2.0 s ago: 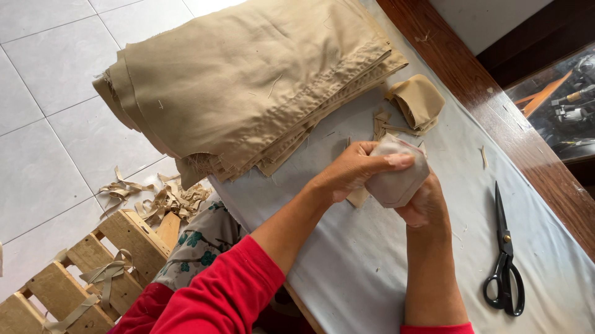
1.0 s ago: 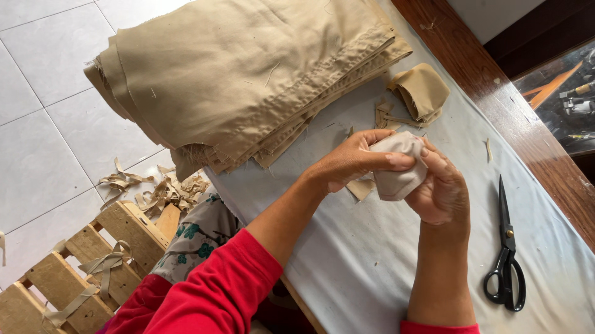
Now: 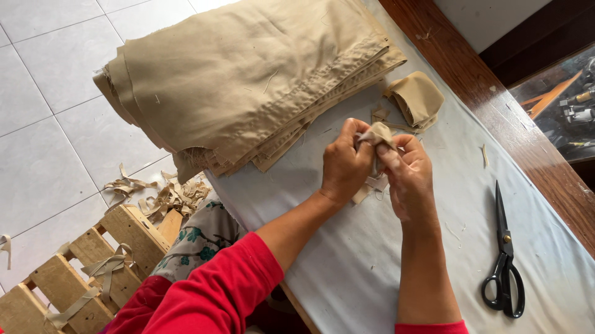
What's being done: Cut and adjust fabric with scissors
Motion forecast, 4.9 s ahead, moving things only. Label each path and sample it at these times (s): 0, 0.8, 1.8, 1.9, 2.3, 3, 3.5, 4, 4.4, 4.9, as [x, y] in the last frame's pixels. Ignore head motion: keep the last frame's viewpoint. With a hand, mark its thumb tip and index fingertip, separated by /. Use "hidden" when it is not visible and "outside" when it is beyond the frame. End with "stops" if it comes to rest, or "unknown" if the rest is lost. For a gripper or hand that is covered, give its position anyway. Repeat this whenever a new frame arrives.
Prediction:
small beige fabric pocket flap: [379, 137] [363, 131] [380, 146] [388, 154] [384, 143] [388, 161] [393, 155] [400, 162] [388, 154] [387, 160]
left hand: [367, 140]/[368, 134] [370, 138]/[356, 126] [376, 143]/[369, 132] [386, 154]/[383, 145] [367, 140]/[372, 124] [386, 138]/[391, 132] [390, 134]/[383, 114] [404, 152]/[403, 143] [389, 136]/[390, 129] [387, 134]/[385, 132]
right hand: [379, 146]/[386, 144] [377, 158]/[381, 152] [385, 154]/[400, 147] [393, 152]/[404, 151] [379, 148]/[404, 152] [391, 157]/[399, 141] [401, 151]/[398, 140] [404, 143]/[422, 155] [413, 155]/[416, 135] [395, 143]/[396, 146]

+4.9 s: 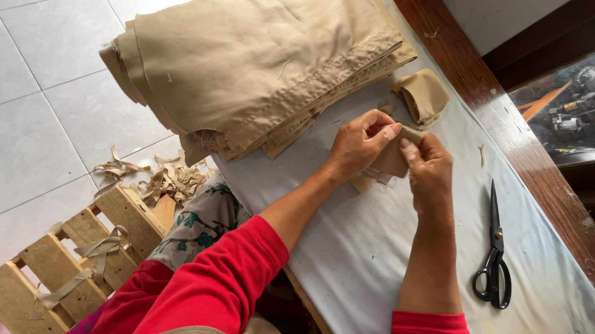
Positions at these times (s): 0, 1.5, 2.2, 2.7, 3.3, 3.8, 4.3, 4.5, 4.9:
small beige fabric pocket flap: [394, 154] [409, 141] [396, 154] [390, 154] [387, 164] [382, 150] [391, 165] [391, 163] [390, 168]
left hand: [398, 128]/[395, 126] [403, 123]/[396, 110] [397, 124]/[390, 140] [394, 122]/[384, 134] [397, 137]/[398, 145] [386, 118]/[383, 131] [397, 142]/[400, 141] [397, 142]/[397, 140] [398, 147]/[399, 145]
right hand: [403, 137]/[404, 141] [408, 133]/[418, 135] [407, 133]/[402, 142] [405, 134]/[402, 141] [409, 146]/[404, 162] [399, 134]/[395, 141] [408, 134]/[406, 140] stops

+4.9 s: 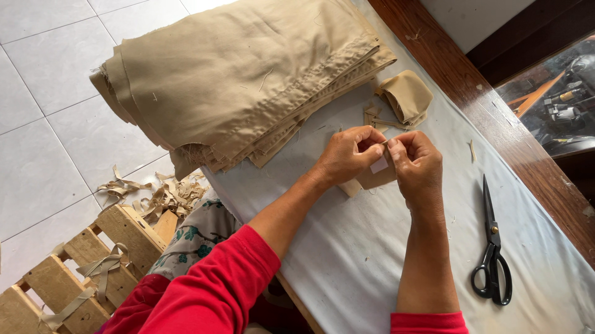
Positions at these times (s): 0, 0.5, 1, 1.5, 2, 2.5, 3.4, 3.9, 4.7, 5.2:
small beige fabric pocket flap: [377, 169] [382, 146] [372, 154] [378, 139] [411, 99] [409, 95] [385, 122] [365, 131] [398, 97] hidden
left hand: [383, 148]/[384, 145] [388, 139]/[383, 126] [377, 126]/[376, 128] [372, 118]/[372, 123] [358, 114]/[362, 114] [361, 119]/[366, 116] [375, 112]/[373, 106] [371, 112]/[360, 101] [347, 104]/[346, 108] [353, 107]/[346, 107]
right hand: [393, 138]/[391, 143] [408, 132]/[410, 133] [381, 142]/[383, 141] [382, 142]/[387, 141] [404, 109]/[431, 102] [402, 103]/[425, 88] [397, 117]/[391, 112] [375, 112]/[366, 110] [412, 92]/[416, 100] [395, 96]/[416, 97]

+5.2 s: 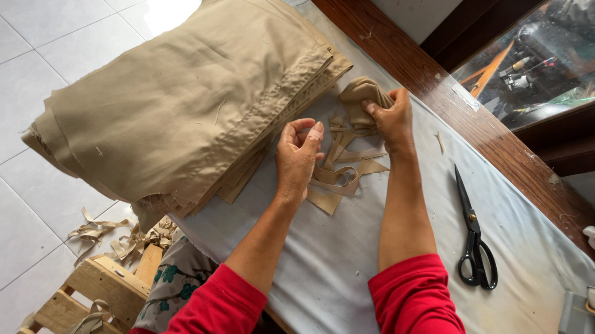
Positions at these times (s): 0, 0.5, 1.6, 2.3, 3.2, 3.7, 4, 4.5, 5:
stack of beige pocket flaps: [364, 102] [316, 136] [320, 128] [296, 131] [301, 142] [307, 125] [323, 122] [415, 59] [408, 66]
left hand: [320, 125]/[313, 124] [319, 123]/[304, 114] [315, 132]/[296, 113] [290, 111]/[302, 105] [296, 119]/[329, 119] [306, 119]/[312, 113] [321, 124]/[304, 109] [363, 159]/[358, 138] [350, 155]/[345, 137]
right hand: [361, 103]/[381, 100] [330, 144]/[338, 105] [342, 131]/[348, 100] [343, 175]/[342, 102] [318, 178]/[322, 92] [315, 157]/[334, 75] [323, 137]/[329, 119] [416, 65]/[421, 62] [356, 29]/[350, 35]

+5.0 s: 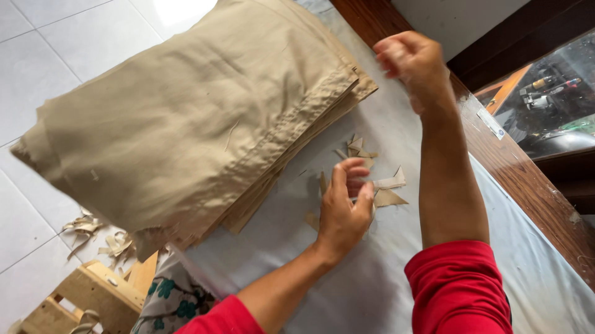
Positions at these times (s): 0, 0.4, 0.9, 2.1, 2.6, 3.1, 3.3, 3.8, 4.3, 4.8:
black tailor scissors: [494, 284] [494, 284] [494, 284] [494, 284] [494, 284] [494, 284] [483, 288] outside outside hidden
bunch of beige fabric scraps: [374, 186] [374, 186] [332, 192] hidden hidden hidden hidden hidden hidden hidden
left hand: [369, 186]/[364, 165] [324, 171]/[324, 152] [291, 178]/[302, 164] outside [70, 275]/[69, 266] [348, 241]/[351, 212] [380, 259]/[380, 219] [388, 264]/[378, 215] [364, 266]/[362, 221] [353, 255]/[349, 209]
right hand: [384, 44]/[377, 50] [394, 121]/[387, 114] [324, 211]/[321, 200] [361, 181]/[355, 184] [305, 230]/[315, 208] [404, 280]/[410, 265] [460, 293]/[491, 288] outside outside outside

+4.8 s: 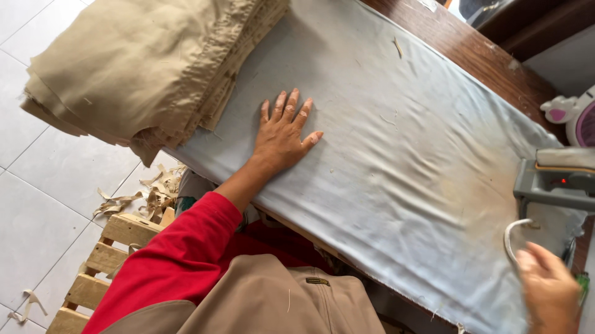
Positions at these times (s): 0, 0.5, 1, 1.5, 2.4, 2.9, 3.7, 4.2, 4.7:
folded beige fabric panels: [149, 60] [149, 60] [180, 51] [172, 41] [178, 30] [172, 21] [34, 10] [324, 187] [318, 189]
left hand: [320, 134]/[309, 100] [279, 107]/[271, 86] [199, 105]/[180, 73] [177, 89]/[181, 79] [141, 50]/[148, 38] [119, 56]/[123, 24] unknown
right hand: [524, 256]/[530, 247] [297, 77]/[299, 83] outside outside [164, 72]/[170, 61] [204, 71]/[217, 45] [235, 6]/outside [542, 199]/[528, 202] [426, 188]/[423, 188]

